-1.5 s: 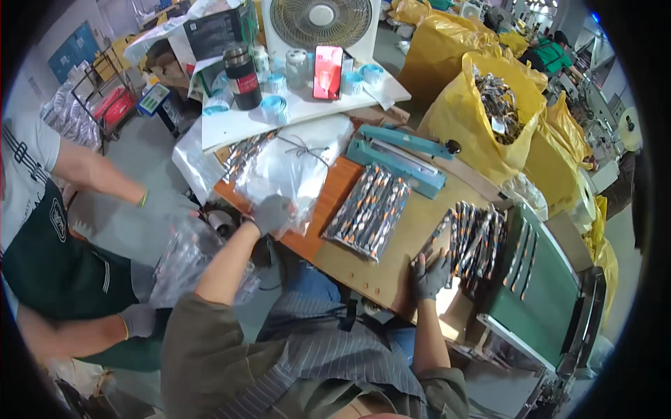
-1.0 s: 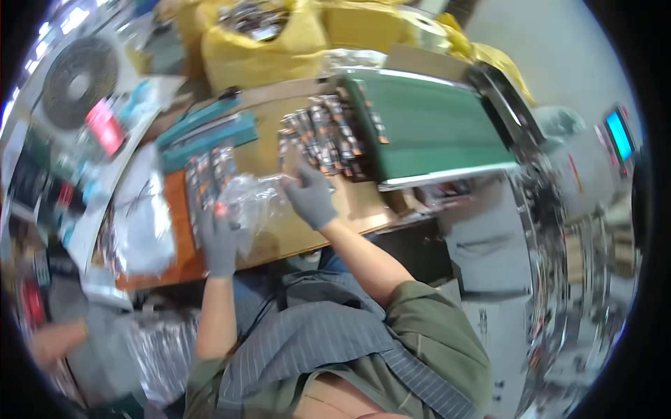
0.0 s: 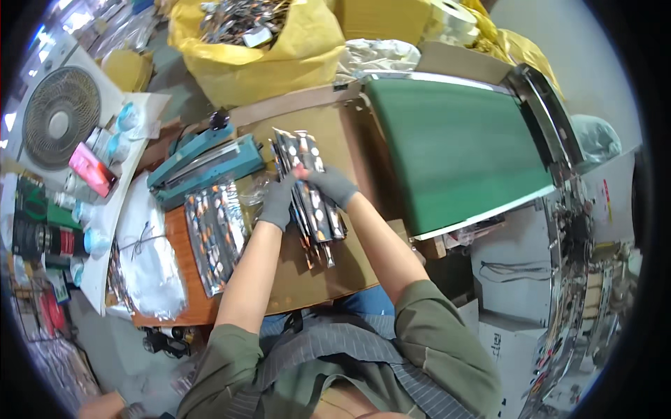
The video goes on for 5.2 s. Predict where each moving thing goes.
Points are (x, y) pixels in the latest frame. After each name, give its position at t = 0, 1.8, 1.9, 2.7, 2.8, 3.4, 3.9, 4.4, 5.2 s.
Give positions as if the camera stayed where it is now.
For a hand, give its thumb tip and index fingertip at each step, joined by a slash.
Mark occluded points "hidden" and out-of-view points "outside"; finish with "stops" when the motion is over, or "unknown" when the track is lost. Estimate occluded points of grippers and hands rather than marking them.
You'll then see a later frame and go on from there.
teal heat sealer: (204, 166) (204, 166) (204, 166) (204, 166) (204, 166) (184, 164) (204, 164) stops
small clear plastic bag: (255, 192) (288, 271) (285, 252) (248, 302) (253, 305) (220, 215) (224, 214) (206, 241) (206, 241)
bundle of wrapped chopsticks: (309, 194) (288, 288) (282, 271) (242, 320) (247, 322) (218, 219) (223, 216) (206, 241) (206, 241)
patterned chopstick wrappers: hidden (509, 199) (509, 199) (509, 199) (509, 199) (509, 199) (509, 199) (439, 190) (314, 274)
left hand: (298, 169)/(302, 172) (259, 243)/(254, 241) (248, 223)/(245, 218) (241, 256)/(254, 252) (245, 278)/(253, 250) (213, 193)/(213, 191) (215, 196)/(216, 189) (148, 220)/(135, 217) (311, 310)/(317, 310)
right hand: (302, 173)/(308, 174) (320, 246)/(325, 240) (329, 230)/(334, 223) (294, 252)/(314, 205) (276, 259)/(293, 241) (173, 112)/(190, 97) (240, 124)/(247, 122) (446, 205)/(466, 192) (365, 242)/(365, 241)

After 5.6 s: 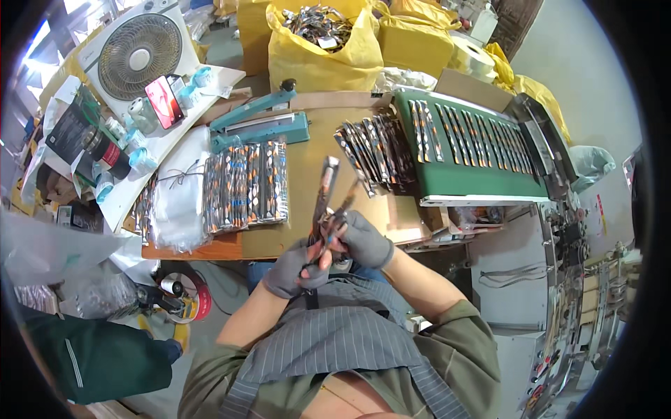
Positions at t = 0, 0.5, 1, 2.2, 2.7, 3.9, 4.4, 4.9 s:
patterned chopstick wrappers: (327, 212) (309, 206) (365, 199) (330, 219) (307, 177) (324, 162) (378, 184) (411, 219)
bare wooden chopsticks: hidden (373, 161) (316, 207) (404, 137) (414, 165) (552, 310) (549, 295) hidden
left hand: (315, 241)/(320, 264) (304, 227)/(311, 243) (341, 226)/(341, 235) (313, 229)/(317, 252) (319, 198)/(327, 202) (293, 162)/(292, 168) (336, 182)/(333, 191) (392, 238)/(383, 255)
right hand: (334, 233)/(336, 244) (399, 124)/(382, 142) (357, 175)/(335, 171) (442, 109)/(432, 115) (456, 137)/(443, 141) (548, 314)/(560, 322) (547, 307)/(553, 309) (478, 271)/(481, 253)

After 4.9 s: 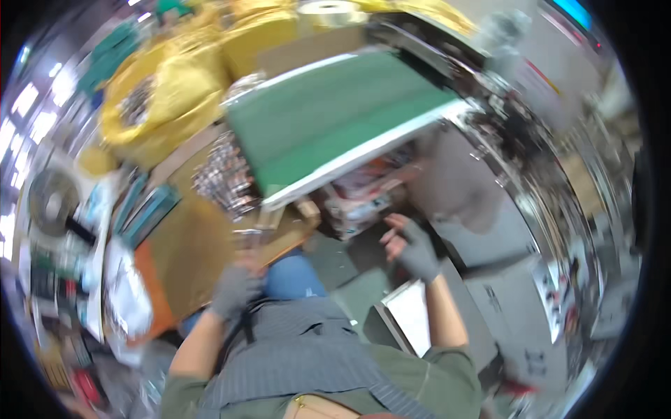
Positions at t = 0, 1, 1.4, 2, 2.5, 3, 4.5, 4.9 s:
patterned chopstick wrappers: (247, 243) (113, 314) hidden hidden hidden hidden hidden hidden
bundle of wrapped chopsticks: (225, 176) (251, 172) (244, 185) (205, 211) (149, 215) (153, 280) (201, 308) (208, 310)
small clear plastic bag: hidden hidden hidden hidden hidden hidden (158, 291) (166, 258)
left hand: (251, 266)/(251, 284) (122, 319)/(122, 320) (122, 313)/(122, 314) (197, 227)/(199, 229) (169, 238)/(153, 211) (177, 286)/(173, 260) (143, 289)/(155, 291) (175, 284)/(172, 291)
right hand: (390, 244)/(388, 221) (251, 151)/(273, 132) (252, 160)/(278, 134) (210, 194)/(232, 172) (163, 230)/(167, 200) (136, 272)/(138, 231) (175, 272)/(175, 274) (176, 261)/(174, 261)

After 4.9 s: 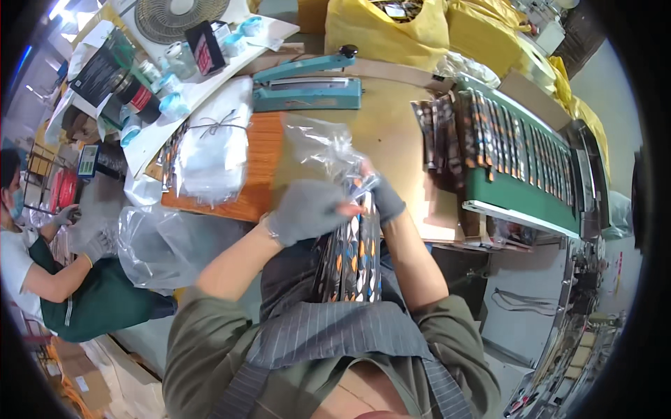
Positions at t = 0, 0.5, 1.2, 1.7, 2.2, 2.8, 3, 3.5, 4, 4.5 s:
bundle of wrapped chopsticks: (351, 246) (347, 206) (344, 135) (303, 134) (300, 125) (300, 127) (289, 137) (273, 160) stops
small clear plastic bag: (330, 155) (346, 195) (344, 133) (303, 131) (300, 123) (299, 126) (289, 135) (273, 160) stops
small clear plastic bag: hidden hidden hidden hidden hidden hidden hidden (213, 169) (319, 153) (294, 122)
left hand: (348, 200)/(327, 201) (333, 180)/(321, 167) (317, 100)/(322, 96) (315, 127)/(308, 111) (302, 109)/(302, 111) (300, 113)/(299, 114) (290, 121)/(289, 121) (208, 148)/(205, 153) (297, 172)/(294, 164) (336, 137)/(333, 121)
right hand: (350, 170)/(336, 164) (365, 186)/(373, 181) (412, 98)/(412, 92) (339, 90)/(349, 95) (337, 50)/(348, 49) (348, 68)/(358, 66) (346, 161)/(365, 135) (361, 217)/(370, 195) (341, 161)/(352, 159) (483, 119)/(498, 124)

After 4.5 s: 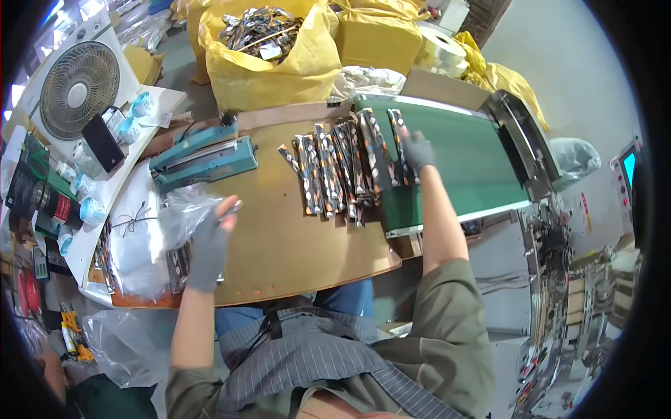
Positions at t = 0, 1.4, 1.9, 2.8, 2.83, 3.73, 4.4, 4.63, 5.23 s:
bundle of wrapped chopsticks: (341, 168) (263, 291) (280, 303) (284, 199) (273, 187) (212, 241) (225, 208) (219, 208) (208, 240)
small clear plastic bag: (189, 215) hidden (237, 235) (280, 188) (269, 178) (220, 231) (228, 208) (222, 208) (211, 239)
left hand: (231, 218)/(226, 199) (259, 285)/(273, 239) (260, 244)/(261, 213) (233, 178)/(228, 181) (236, 171)/(231, 177) (203, 210)/(182, 156) (213, 184)/(214, 185) (210, 186)/(210, 187) (190, 240)/(181, 242)
right hand: (386, 134)/(405, 130) (234, 256)/(242, 201) (254, 247)/(244, 241) (308, 173)/(312, 162) (315, 162)/(320, 151) (234, 175)/(239, 195) (231, 125)/(240, 123) (232, 126)/(240, 127) (219, 238)/(221, 231)

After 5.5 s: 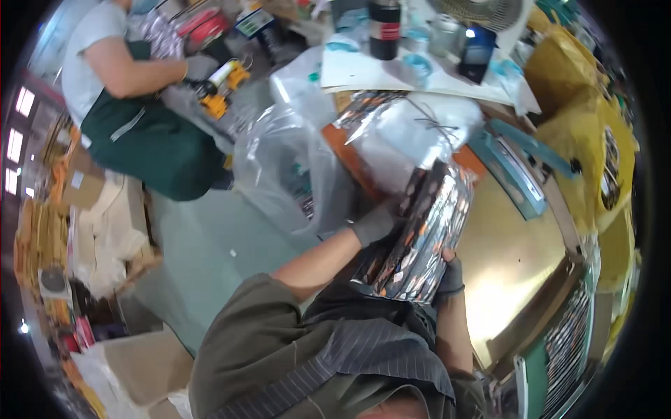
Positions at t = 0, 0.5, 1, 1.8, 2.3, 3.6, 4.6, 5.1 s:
bundle of wrapped chopsticks: (404, 230) (252, 184) hidden hidden hidden hidden hidden hidden
small clear plastic bag: (404, 230) (252, 184) hidden hidden hidden hidden hidden hidden
bundle of wrapped chopsticks: (432, 233) (272, 185) hidden hidden hidden hidden hidden hidden
small clear plastic bag: (432, 233) (272, 185) hidden hidden hidden hidden hidden hidden
large clear plastic sack: (291, 173) (270, 202) (263, 205) (284, 196) stops
small clear plastic bag: hidden hidden hidden hidden (442, 185) (493, 223) stops
bundle of wrapped chopsticks: (566, 351) (566, 351) (566, 351) (566, 351) (566, 351) (526, 263) (508, 252) (493, 276)
left hand: (405, 204)/(407, 195) (220, 194)/(225, 197) (178, 188)/(189, 192) (370, 141)/(371, 131) (452, 167)/(446, 179) (503, 261)/(511, 230) (523, 258)/(523, 236) (498, 306)/(525, 271)
right hand: (445, 245)/(434, 228) (277, 187)/(283, 163) (308, 176)/(304, 149) (458, 288)/(482, 277) (459, 304)/(482, 295) (567, 372)/(566, 383) (522, 256)/(526, 247) (519, 291)/(548, 265)

